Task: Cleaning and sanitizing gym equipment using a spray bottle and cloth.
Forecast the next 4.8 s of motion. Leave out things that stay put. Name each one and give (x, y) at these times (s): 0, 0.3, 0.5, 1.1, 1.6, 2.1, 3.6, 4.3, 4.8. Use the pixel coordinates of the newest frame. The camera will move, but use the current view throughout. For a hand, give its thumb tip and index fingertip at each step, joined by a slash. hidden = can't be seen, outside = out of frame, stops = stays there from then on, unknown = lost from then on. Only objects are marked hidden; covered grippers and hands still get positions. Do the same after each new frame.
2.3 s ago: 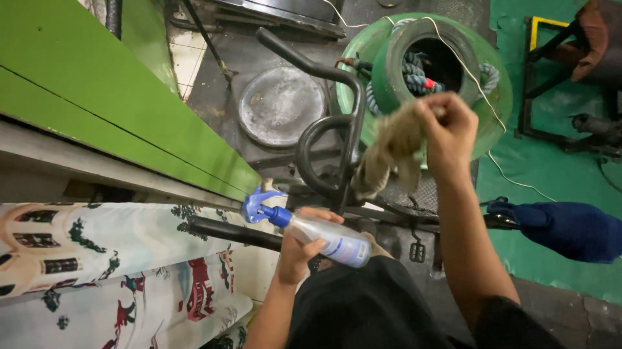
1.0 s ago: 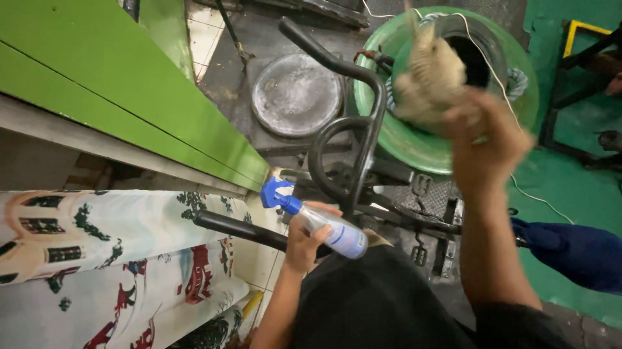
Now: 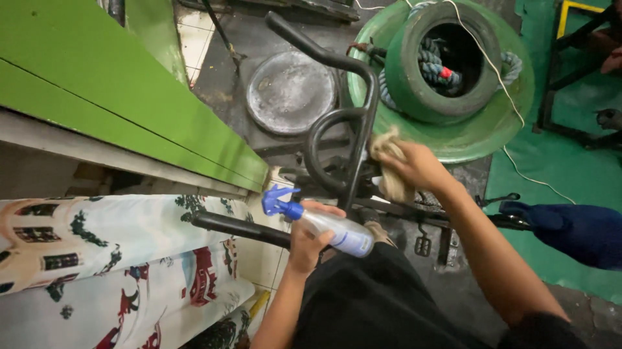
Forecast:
clear spray bottle with blue trigger: (324, 227) (340, 212) (347, 194) (348, 180) (355, 176) (354, 186) (307, 246) (332, 220) (349, 168)
beige cleaning cloth: (389, 163) (386, 157) (409, 152) (351, 84) (355, 66) (380, 132) (413, 155) (368, 124) (352, 74)
left hand: (332, 233)/(323, 208) (344, 203)/(345, 198) (344, 184)/(348, 177) (350, 171)/(343, 163) (364, 171)/(354, 159) (362, 180)/(358, 173) (310, 242)/(312, 231) (339, 217)/(339, 201) (358, 163)/(351, 152)
right hand: (381, 157)/(383, 144) (378, 167)/(381, 153) (407, 152)/(402, 139) (342, 46)/(340, 46) (349, 71)/(345, 53) (383, 159)/(375, 134) (415, 168)/(422, 154) (366, 109)/(364, 94) (347, 81)/(342, 36)

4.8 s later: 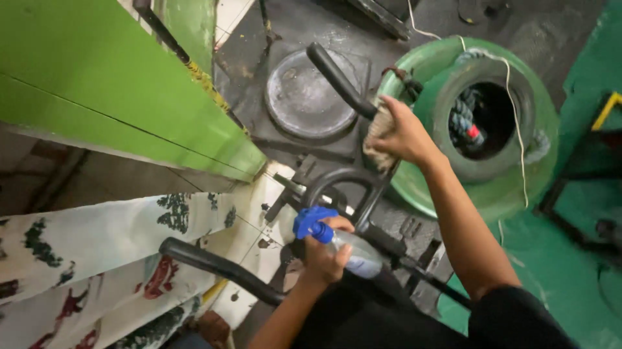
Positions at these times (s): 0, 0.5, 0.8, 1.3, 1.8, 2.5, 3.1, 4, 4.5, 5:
clear spray bottle with blue trigger: (341, 247) (350, 247) (346, 251) (344, 249) (319, 279) outside (275, 336) (323, 282) (320, 284) (284, 338)
beige cleaning cloth: (378, 138) (342, 109) (310, 54) (373, 123) (366, 215) outside (328, 313) (336, 242) (347, 251) (377, 300)
left hand: (351, 248)/(348, 229) (360, 249)/(352, 226) (356, 249)/(346, 227) (353, 245)/(346, 226) (326, 283)/(330, 257) outside/(308, 341) (273, 339)/(293, 316) (325, 277)/(325, 257) (312, 274)/(322, 261) (283, 334)/(312, 318)
right hand: (371, 142)/(382, 97) (334, 101)/(340, 67) (304, 44)/(312, 10) (370, 128)/(374, 103) (377, 206)/(372, 207) outside/(325, 317) (345, 293)/(354, 290) (346, 221)/(354, 219) (358, 250)/(364, 227) (443, 265)/(445, 262)

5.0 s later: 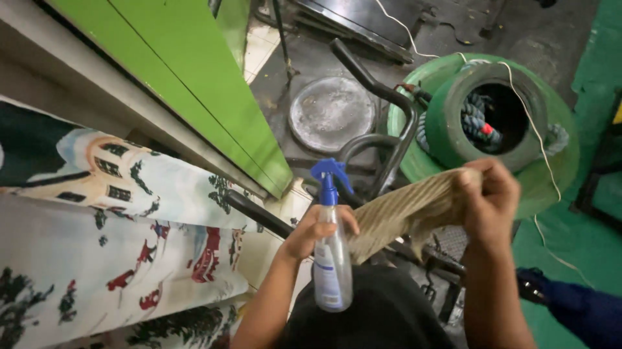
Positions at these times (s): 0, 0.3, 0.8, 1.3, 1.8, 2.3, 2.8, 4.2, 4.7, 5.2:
clear spray bottle with blue trigger: (330, 242) (311, 209) (328, 181) (307, 191) (312, 195) (354, 177) (367, 173) (337, 219) (294, 264) (289, 273)
beige cleaning cloth: (408, 208) (403, 175) (370, 146) (340, 160) (362, 141) (351, 127) (381, 88) (407, 188) (393, 155) (440, 204)
left hand: (331, 230)/(353, 232) (317, 204)/(329, 195) (333, 174)/(338, 172) (308, 183)/(313, 177) (313, 189)/(315, 181) (360, 174)/(359, 167) (348, 163)/(362, 158) (327, 207)/(342, 198) (286, 247)/(305, 237) (282, 259)/(300, 248)
right hand: (463, 176)/(465, 176) (472, 160)/(478, 157) (407, 146)/(411, 141) (358, 162)/(335, 141) (386, 148)/(373, 129) (371, 138)/(364, 123) (388, 104)/(388, 92) (406, 223)/(399, 193) (396, 156)/(400, 160) (448, 209)/(436, 201)

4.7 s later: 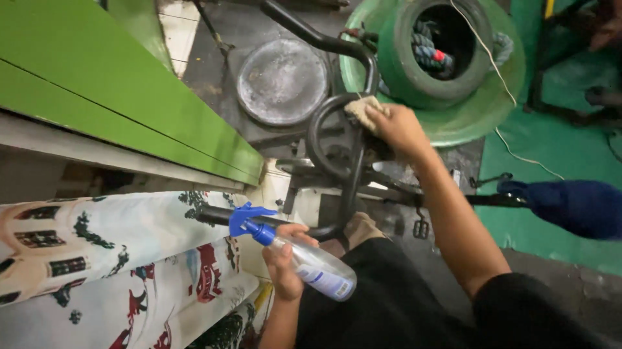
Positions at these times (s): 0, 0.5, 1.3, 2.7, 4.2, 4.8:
clear spray bottle with blue trigger: (300, 260) (298, 270) (356, 232) (290, 275) (325, 196) (328, 194)
beige cleaning cloth: (364, 111) (421, 145) (387, 136) (313, 172) (343, 37) (303, 18)
left hand: (287, 247)/(303, 227) (286, 259)/(301, 240) (350, 221)/(358, 205) (283, 267)/(293, 246) (323, 189)/(321, 174) (322, 189)/(317, 176)
right hand: (369, 112)/(373, 114) (430, 149)/(416, 144) (410, 143)/(408, 139) (340, 205)/(328, 194) (355, 34)/(347, 22) (301, 36)/(297, 26)

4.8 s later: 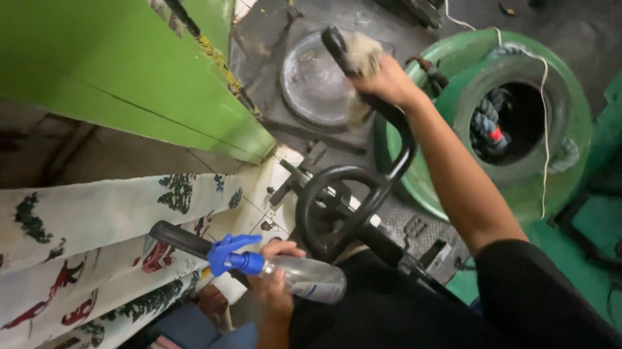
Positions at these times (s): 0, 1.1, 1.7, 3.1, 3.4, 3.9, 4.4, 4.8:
clear spray bottle with blue trigger: (286, 273) (231, 343) (297, 305) outside outside (266, 346) (276, 315) (279, 316)
beige cleaning cloth: (362, 66) (437, 269) (398, 253) (361, 280) (376, 257) (362, 237) (356, 236) (357, 234)
left hand: (280, 270)/(288, 244) (229, 346)/(254, 314) (297, 308)/(313, 279) outside outside (266, 345)/(280, 313) (275, 313)/(287, 285) (280, 314)/(293, 287)
right hand: (350, 84)/(352, 69) (446, 273)/(431, 244) (401, 239)/(387, 235) (356, 275)/(360, 270) (356, 259)/(367, 257) (361, 245)/(366, 236) (363, 237)/(366, 226) (358, 238)/(363, 235)

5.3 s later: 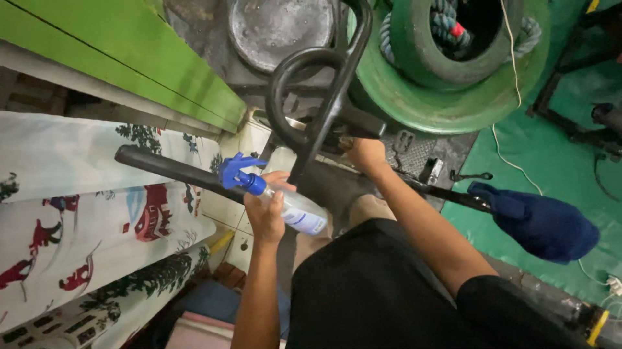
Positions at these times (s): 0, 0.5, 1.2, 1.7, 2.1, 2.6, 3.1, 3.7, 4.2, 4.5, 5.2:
clear spray bottle with blue trigger: (278, 200) (282, 203) (285, 203) (288, 202) (295, 196) (303, 199) (297, 195) (288, 195) (282, 195) (284, 195) (291, 193)
beige cleaning cloth: (346, 144) (347, 147) (352, 158) (354, 162) (366, 149) (377, 120) (371, 115) (356, 142) (352, 142) stops
left hand: (279, 193)/(285, 172) (283, 196)/(288, 177) (284, 195)/(293, 176) (291, 197)/(292, 175) (297, 191)/(299, 168) (313, 195)/(310, 175) (305, 190)/(303, 171) (293, 190)/(295, 170) (284, 189)/(282, 168) (286, 190)/(290, 170) (296, 187)/(302, 171)
right hand: (343, 149)/(352, 140) (343, 144)/(350, 133) (349, 142)/(348, 128) (352, 153)/(349, 141) (361, 130)/(357, 119) (357, 149)/(358, 143) (346, 131)/(348, 129) (352, 146)/(357, 130) (352, 142)/(352, 129) (352, 142)/(353, 133) (351, 143)/(352, 134)

